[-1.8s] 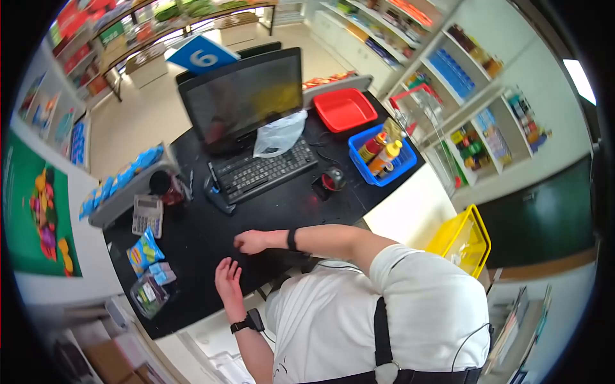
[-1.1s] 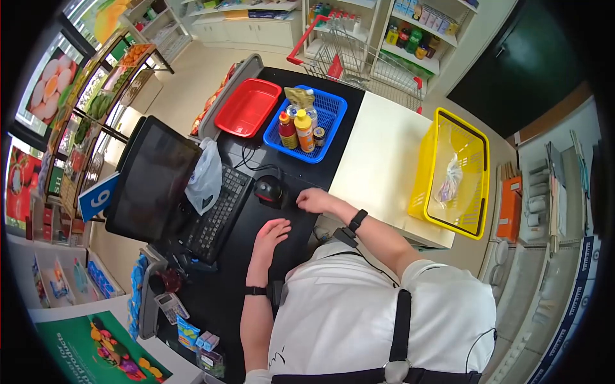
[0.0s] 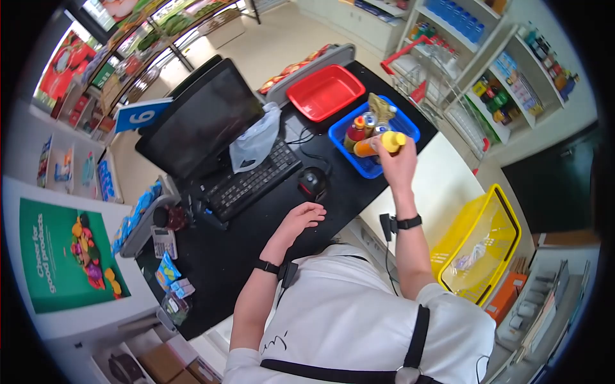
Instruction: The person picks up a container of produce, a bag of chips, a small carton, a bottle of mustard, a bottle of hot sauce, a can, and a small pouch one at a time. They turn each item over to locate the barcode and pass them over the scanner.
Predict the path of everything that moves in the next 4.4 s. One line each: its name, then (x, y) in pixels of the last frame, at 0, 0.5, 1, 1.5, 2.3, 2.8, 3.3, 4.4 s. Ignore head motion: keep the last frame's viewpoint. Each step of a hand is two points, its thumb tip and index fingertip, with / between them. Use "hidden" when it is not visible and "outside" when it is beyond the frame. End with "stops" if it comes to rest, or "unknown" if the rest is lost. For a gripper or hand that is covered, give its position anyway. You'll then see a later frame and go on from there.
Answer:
orange bottle with yellow cap: (378, 145) (290, 212) (276, 232) (277, 236) (297, 223) (279, 232) (211, 265) (171, 276)
left hand: (317, 210)/(322, 208) (266, 219)/(276, 220) (247, 237)/(249, 232) (250, 237)/(248, 231) (266, 211)/(271, 203) (262, 233)/(264, 230) (210, 279)/(211, 273) (196, 279)/(195, 272)
right hand: (380, 144)/(396, 136) (299, 217)/(293, 193) (296, 248)/(284, 244) (303, 252)/(286, 251) (313, 251)/(306, 235) (276, 254)/(261, 236) (200, 287)/(186, 276) (195, 274)/(185, 262)

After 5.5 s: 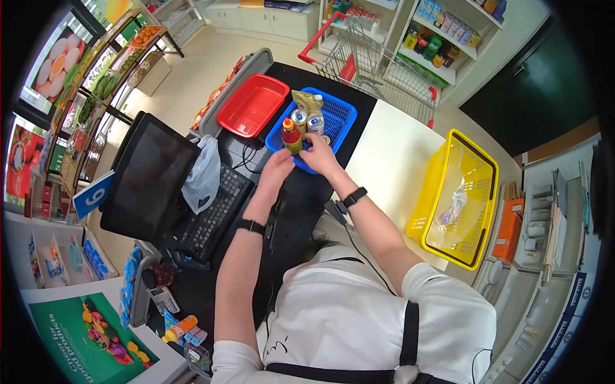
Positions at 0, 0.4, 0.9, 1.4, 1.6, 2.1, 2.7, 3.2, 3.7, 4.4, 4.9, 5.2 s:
red hot sauce bottle: (291, 137) (290, 132) (292, 144) (240, 235) (243, 248) (250, 255) (254, 263) (253, 264) (252, 263) (262, 239) (260, 233) (258, 240)
left hand: (290, 162)/(289, 150) (290, 152)/(285, 131) (276, 171)/(274, 148) (230, 255)/(229, 246) (236, 269)/(231, 259) (241, 271)/(235, 259) (227, 260)/(229, 257) (224, 260)/(227, 257) (225, 257)/(228, 253) (228, 232)/(239, 229) (232, 240)/(238, 235) (234, 249)/(238, 244)
right hand: (300, 150)/(305, 135) (289, 138)/(293, 123) (293, 146)/(301, 131) (250, 242)/(239, 225) (257, 256)/(241, 244) (269, 264)/(256, 261) (279, 272)/(266, 282) (277, 275)/(267, 283) (278, 274)/(266, 282) (282, 254)/(276, 245) (271, 247)/(260, 225) (272, 251)/(256, 236)

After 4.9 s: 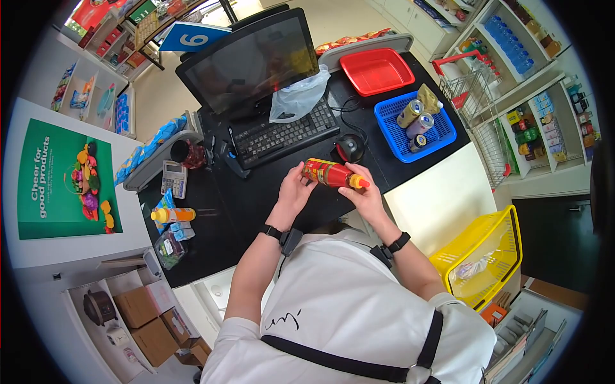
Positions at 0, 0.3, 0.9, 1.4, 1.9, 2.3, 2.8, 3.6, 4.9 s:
red hot sauce bottle: (332, 175) (329, 178) (324, 183) (284, 197) (203, 236) (186, 233) (187, 227) stops
left hand: (299, 164)/(307, 163) (297, 172)/(303, 171) (289, 174)/(290, 173) (265, 200)/(268, 198) (206, 246)/(206, 243) (189, 242)/(190, 238) (207, 238)/(209, 231) (244, 214)/(250, 208) (408, 136)/(411, 135)
right hand: (341, 191)/(347, 166) (342, 196)/(340, 173) (346, 196)/(337, 188) (298, 206)/(282, 191) (201, 241)/(186, 231) (183, 239)/(172, 230) (219, 236)/(210, 222) (281, 220)/(276, 210) (421, 125)/(432, 114)

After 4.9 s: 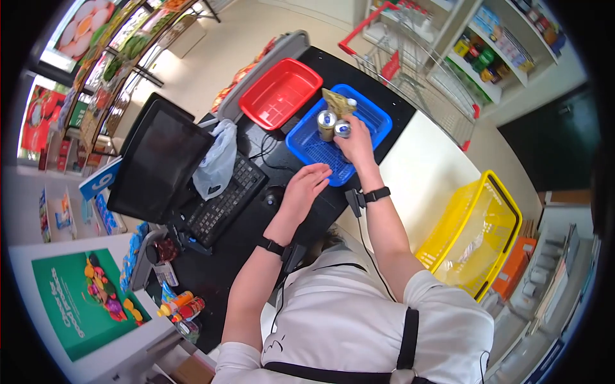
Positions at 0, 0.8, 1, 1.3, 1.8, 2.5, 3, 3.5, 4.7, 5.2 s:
pink drink can: (342, 131) (296, 170) (270, 214) (268, 242) (269, 239) (258, 266) (211, 309) (198, 327) (194, 323) (194, 323)
left hand: (317, 171)/(323, 164) (269, 205)/(274, 194) (249, 237)/(250, 226) (246, 252)/(247, 245) (245, 239)/(245, 228) (241, 278)/(244, 272) (217, 318)/(217, 311) (206, 333)/(202, 328) (238, 259)/(244, 252) (318, 185)/(324, 177)
right hand: (338, 138)/(346, 118) (301, 174)/(303, 148) (271, 217)/(272, 193) (269, 250)/(271, 236) (272, 254)/(279, 247) (261, 276)/(257, 259) (210, 322)/(195, 317) (198, 334)/(187, 335) (265, 262)/(259, 257) (347, 175)/(349, 162)

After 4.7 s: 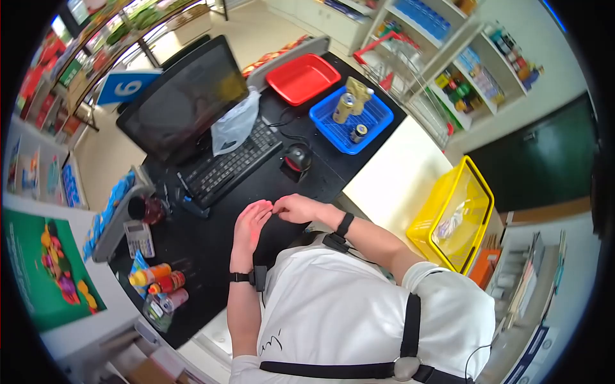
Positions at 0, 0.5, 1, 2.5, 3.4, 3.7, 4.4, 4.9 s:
small dark bottle with blue label: (358, 133) (358, 133) (359, 130) (267, 200) (278, 195) (277, 189) (271, 206) (217, 262)
left hand: (256, 206)/(263, 201) (347, 141)/(347, 141) (359, 121)/(359, 128) (250, 202)/(252, 200) (261, 194)/(263, 194) (260, 186)/(265, 183) (256, 211)/(258, 210) (212, 276)/(213, 269)
right hand: (282, 215)/(275, 211) (363, 145)/(364, 135) (361, 134)/(365, 123) (281, 213)/(271, 196) (288, 208)/(284, 187) (283, 196)/(284, 186) (274, 211)/(269, 199) (222, 269)/(210, 260)

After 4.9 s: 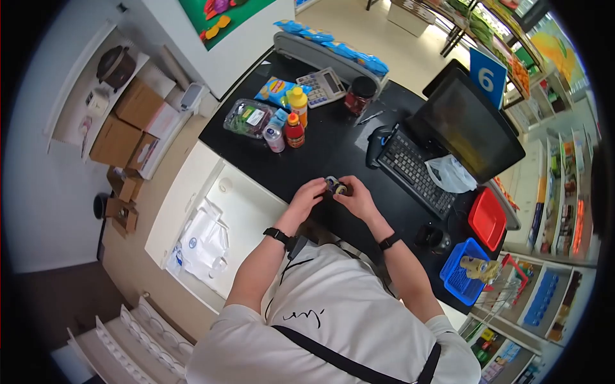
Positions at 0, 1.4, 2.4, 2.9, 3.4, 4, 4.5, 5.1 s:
small dark bottle with blue label: (336, 186) (290, 155) stops
yellow drink can: (473, 265) (473, 265) (473, 265) (474, 270) (482, 272) (420, 233) (414, 234) (412, 238)
left hand: (324, 185)/(326, 182) (330, 181)/(333, 181) (474, 274)/(479, 264) (473, 276)/(479, 268) (472, 258)/(477, 250) (406, 219)/(412, 216) (403, 218)/(410, 214) (420, 219)/(425, 214)
right hand: (336, 196)/(341, 180) (342, 193)/(343, 184) (470, 276)/(473, 278) (477, 271)/(484, 275) (489, 279)/(492, 287) (425, 252)/(443, 241) (416, 257)/(435, 247) (419, 253)/(417, 254)

